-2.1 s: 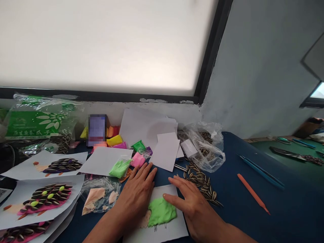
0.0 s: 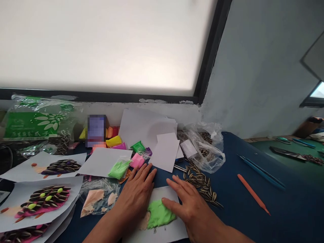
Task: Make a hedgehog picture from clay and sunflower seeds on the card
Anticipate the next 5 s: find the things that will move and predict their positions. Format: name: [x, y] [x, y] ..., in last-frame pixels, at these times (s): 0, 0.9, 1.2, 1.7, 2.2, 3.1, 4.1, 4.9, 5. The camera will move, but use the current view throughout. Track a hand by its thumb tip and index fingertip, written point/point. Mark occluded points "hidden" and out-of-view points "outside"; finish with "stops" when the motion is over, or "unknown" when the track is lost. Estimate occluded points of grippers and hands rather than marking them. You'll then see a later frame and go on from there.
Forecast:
right hand: [175, 218]/[162, 201] [171, 229]/[161, 218] [169, 224]/[156, 216] [161, 225]/[153, 219] [170, 226]/[157, 204] [164, 230]/[153, 206] [163, 237]/[150, 207] [167, 226]/[157, 201] [168, 233]/[157, 201]

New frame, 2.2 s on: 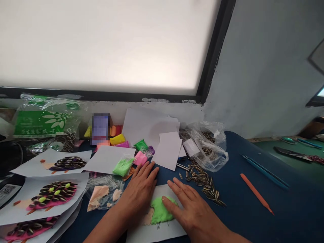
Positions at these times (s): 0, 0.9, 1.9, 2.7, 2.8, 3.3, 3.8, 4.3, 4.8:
right hand: [173, 223]/[160, 201] [167, 227]/[157, 203] [166, 234]/[153, 204] [170, 223]/[160, 198] [171, 230]/[160, 198] [177, 231]/[164, 197] [182, 220]/[166, 195] [189, 217]/[170, 190] outside/[165, 206]

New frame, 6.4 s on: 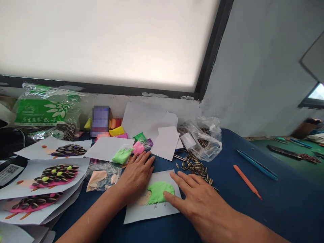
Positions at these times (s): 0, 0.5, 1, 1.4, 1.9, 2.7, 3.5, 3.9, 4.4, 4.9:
right hand: [181, 227]/[163, 197] [181, 228]/[164, 196] [182, 216]/[164, 191] [181, 206]/[165, 185] [183, 203]/[165, 185] [186, 216]/[171, 191] [187, 217]/[172, 198] [166, 197]/[164, 191] [166, 201]/[163, 186] [159, 203]/[159, 185]

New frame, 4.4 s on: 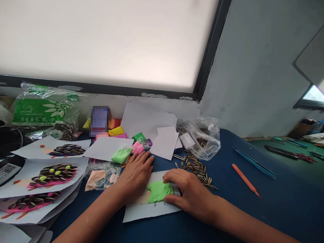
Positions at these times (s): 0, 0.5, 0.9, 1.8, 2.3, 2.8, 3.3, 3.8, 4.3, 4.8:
left hand: [151, 165]/[154, 157] [150, 165]/[154, 157] [150, 165]/[155, 157] [148, 166]/[153, 160] [148, 163]/[155, 164] [147, 162]/[153, 165] stops
right hand: [165, 200]/[163, 184] [158, 202]/[158, 184] [160, 201]/[158, 183] [170, 200]/[160, 179] [176, 185]/[161, 178] [183, 187]/[164, 183] [177, 199]/[161, 181] [169, 202]/[159, 180] [166, 206]/[157, 177] [171, 207]/[156, 179]

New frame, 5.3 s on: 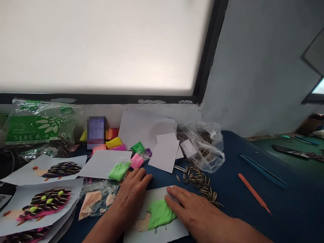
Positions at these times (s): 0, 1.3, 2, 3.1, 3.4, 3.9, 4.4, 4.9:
bag of light green clay: [119, 171] [119, 171] [119, 171] [119, 171] [126, 168] [123, 168] [150, 187] [140, 181]
left hand: [142, 181]/[152, 182] [142, 181]/[152, 182] [142, 181]/[152, 180] [131, 171]/[137, 170] [125, 174]/[127, 161] [128, 164]/[132, 158] [156, 166]/[154, 177] [152, 174]/[151, 169]
right hand: [183, 237]/[161, 199] [179, 240]/[167, 222] [179, 231]/[167, 211] [163, 232]/outside unknown

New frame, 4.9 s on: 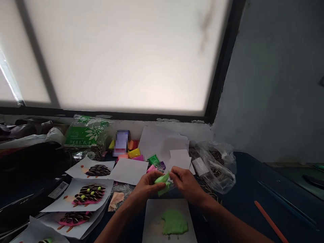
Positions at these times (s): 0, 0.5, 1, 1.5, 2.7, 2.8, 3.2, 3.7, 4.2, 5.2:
bag of light green clay: [163, 184] [167, 178] [169, 170] stops
small bag of orange clay: hidden [146, 183] [146, 183] [140, 178] [168, 193] [168, 192] [159, 186] [160, 183] [158, 186] [158, 185]
left hand: [168, 183]/[166, 179] [146, 171]/[147, 168] [140, 180]/[146, 171] [135, 178]/[141, 166] [169, 184]/[166, 188] [170, 185]/[166, 188] [161, 176]/[158, 181] [161, 175]/[158, 178] [161, 175]/[160, 178] [161, 177]/[161, 182]
right hand: [169, 173]/[174, 182] [169, 171]/[170, 166] [155, 178]/[155, 181] [144, 182]/[143, 186] [178, 178]/[176, 177] [177, 178]/[176, 181] [165, 179]/[165, 181] [167, 178]/[169, 175] [166, 181]/[163, 183] [161, 180]/[160, 181]

